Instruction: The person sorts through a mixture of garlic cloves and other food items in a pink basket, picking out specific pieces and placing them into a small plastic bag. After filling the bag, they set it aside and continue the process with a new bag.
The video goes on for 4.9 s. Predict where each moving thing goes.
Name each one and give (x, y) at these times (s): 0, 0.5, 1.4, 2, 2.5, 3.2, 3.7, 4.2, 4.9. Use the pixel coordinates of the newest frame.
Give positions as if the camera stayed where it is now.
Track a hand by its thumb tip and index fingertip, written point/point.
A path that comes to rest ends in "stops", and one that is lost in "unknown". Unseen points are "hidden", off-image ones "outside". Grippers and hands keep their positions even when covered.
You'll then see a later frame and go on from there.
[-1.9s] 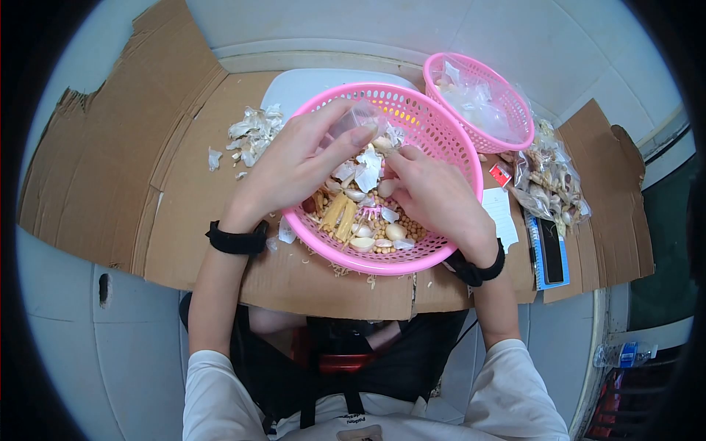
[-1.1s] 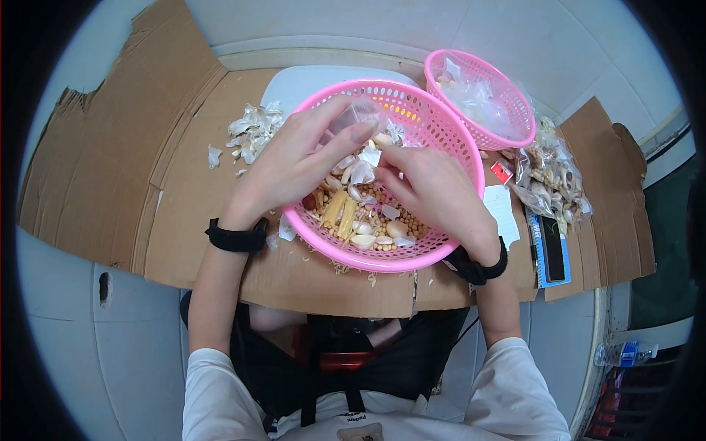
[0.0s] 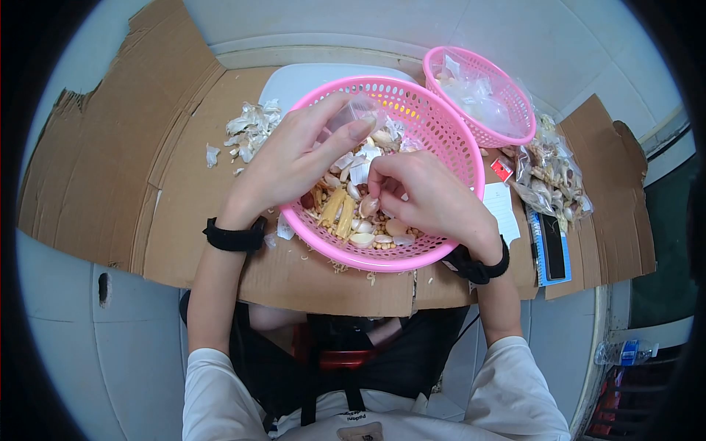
right hand: (386, 194)/(379, 193) (388, 199)/(373, 197) (381, 217)/(373, 199) (374, 201)/(368, 186) (370, 175)/(364, 168) (378, 164)/(369, 164) (378, 164)/(365, 157) (383, 166)/(372, 164) (385, 158)/(374, 157)

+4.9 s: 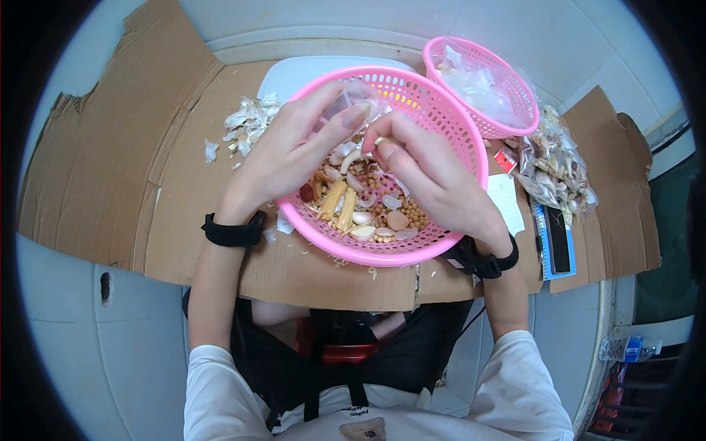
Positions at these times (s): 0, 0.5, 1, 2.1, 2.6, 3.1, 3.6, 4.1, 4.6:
small clear zip bag: (351, 104) (349, 92) (335, 112) (330, 106) (335, 126) (338, 123) (333, 123) stops
large garlic clove: (383, 142) (382, 133) (386, 126) (378, 131) (378, 143) (376, 139) (379, 136) stops
left hand: (365, 110)/(368, 95) (349, 96)/(357, 89) (369, 142)/(361, 88) (359, 120)/(358, 82) (349, 133)/(362, 90) (333, 136)/(359, 81) (356, 127)/(364, 83) (334, 140)/(366, 86) (351, 138)/(364, 81)
right hand: (384, 149)/(373, 148) (375, 149)/(364, 126) (394, 128)/(384, 112) (390, 137)/(384, 127) (384, 149)/(384, 138) (380, 148)/(384, 140) (384, 143)/(388, 139) (383, 143)/(386, 131) (387, 137)/(392, 137)

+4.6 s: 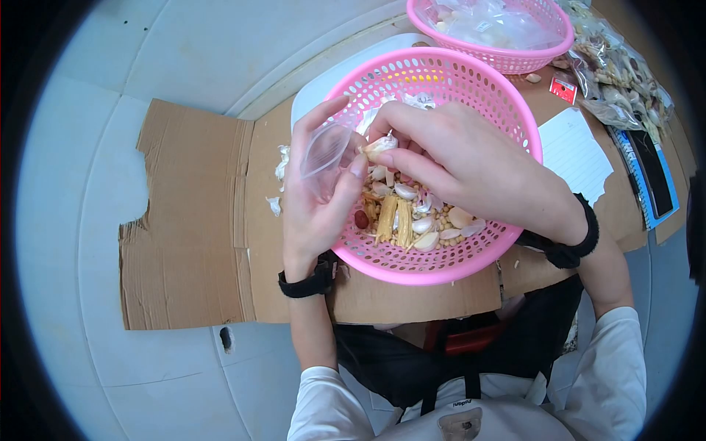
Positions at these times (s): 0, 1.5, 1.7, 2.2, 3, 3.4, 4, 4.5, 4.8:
small clear zip bag: (328, 160) (336, 163) (333, 162) (313, 162) (324, 172) (324, 170) (333, 164) (321, 160) (333, 161)
large garlic clove: (381, 146) (384, 164) (382, 161) (375, 144) (372, 137) (380, 134) (380, 149) (388, 147) (387, 148)
left hand: (359, 164)/(340, 99) (358, 169)/(351, 108) (358, 169)/(350, 108) (365, 157)/(330, 110) (362, 150)/(352, 133) (358, 150)/(352, 123) (360, 160)/(355, 126) (354, 153)/(340, 117) (365, 158)/(349, 120)
right hand: (384, 151)/(398, 143) (390, 171)/(404, 156) (391, 169)/(405, 157) (389, 141)/(398, 146) (386, 148)/(382, 130) (384, 134)/(388, 124) (387, 155)/(392, 135) (392, 152)/(393, 133) (388, 149)/(394, 132)

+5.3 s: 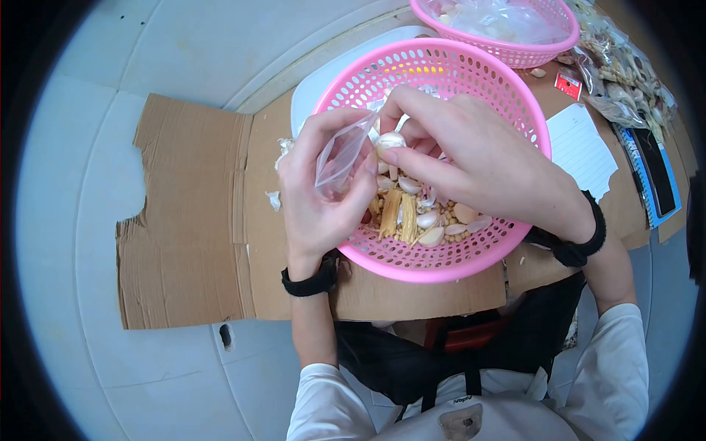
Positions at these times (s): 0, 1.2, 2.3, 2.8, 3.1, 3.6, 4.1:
large garlic clove: (389, 144) (402, 155) (402, 156) (400, 159) (399, 157) (401, 149) (396, 147)
left hand: (370, 157)/(359, 119) (370, 154)/(358, 115) (375, 151)/(356, 116) (377, 152)/(361, 119) (376, 151)/(357, 118) (377, 146)/(356, 116) (368, 159)/(369, 130)
right hand: (395, 145)/(398, 128) (407, 159)/(421, 143) (413, 159)/(415, 140) (412, 163)/(412, 138) (413, 162)/(410, 135) (414, 155)/(414, 128) (409, 153)/(410, 125)

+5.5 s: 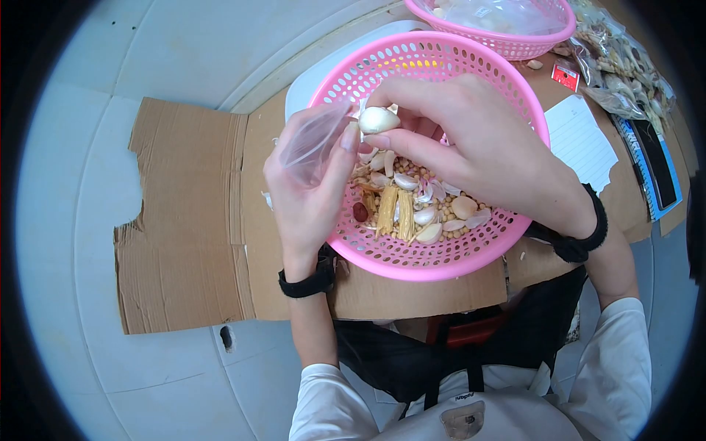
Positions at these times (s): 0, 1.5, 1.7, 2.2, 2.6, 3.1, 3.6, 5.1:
small clear zip bag: (316, 142) (338, 166) (337, 163) (331, 156) (332, 154) (328, 148) (332, 156) (340, 158)
large garlic clove: (377, 120) (393, 164) (390, 160) (393, 142) (388, 140) (387, 132) (387, 131) (387, 138)
left hand: (356, 130)/(346, 108) (374, 148)/(363, 127) (370, 146)/(357, 122) (370, 146)/(348, 111) (363, 144)/(345, 110) (362, 139)/(342, 109) (361, 142)/(355, 131) (363, 139)/(359, 134)
right hand: (387, 133)/(380, 115) (397, 185)/(414, 166) (394, 169)/(410, 157) (393, 153)/(414, 140) (388, 150)/(415, 145) (392, 145)/(394, 128) (389, 142)/(394, 124) (397, 154)/(394, 122)

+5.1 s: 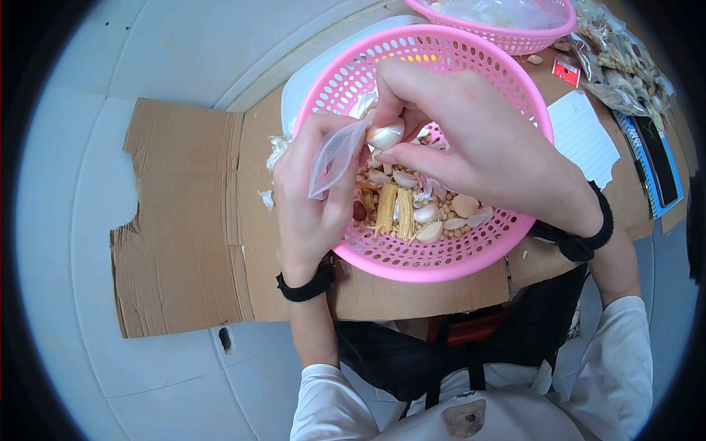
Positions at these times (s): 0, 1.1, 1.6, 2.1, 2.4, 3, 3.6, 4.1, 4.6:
small clear zip bag: (336, 155) (328, 155) (328, 159) (346, 154) (327, 158) (321, 155) (332, 159) stops
large garlic clove: (385, 135) (382, 152) (384, 139) (384, 140) (383, 139) (380, 143) (386, 136) (382, 132) (381, 128)
left hand: (360, 136)/(356, 130) (355, 138)/(353, 135) (353, 138)/(350, 130) (347, 148)/(357, 122) (348, 137)/(350, 128) (344, 132)/(346, 124) (362, 148)/(356, 142) (353, 145)/(354, 135) (352, 138)/(350, 139)
right hand: (396, 151)/(393, 117) (378, 184)/(391, 147) (381, 154)/(387, 149) (380, 158)/(386, 164) (383, 155)/(386, 153) (388, 160)/(389, 142) (393, 148)/(394, 127) (388, 145)/(394, 125) (390, 142)/(394, 125)

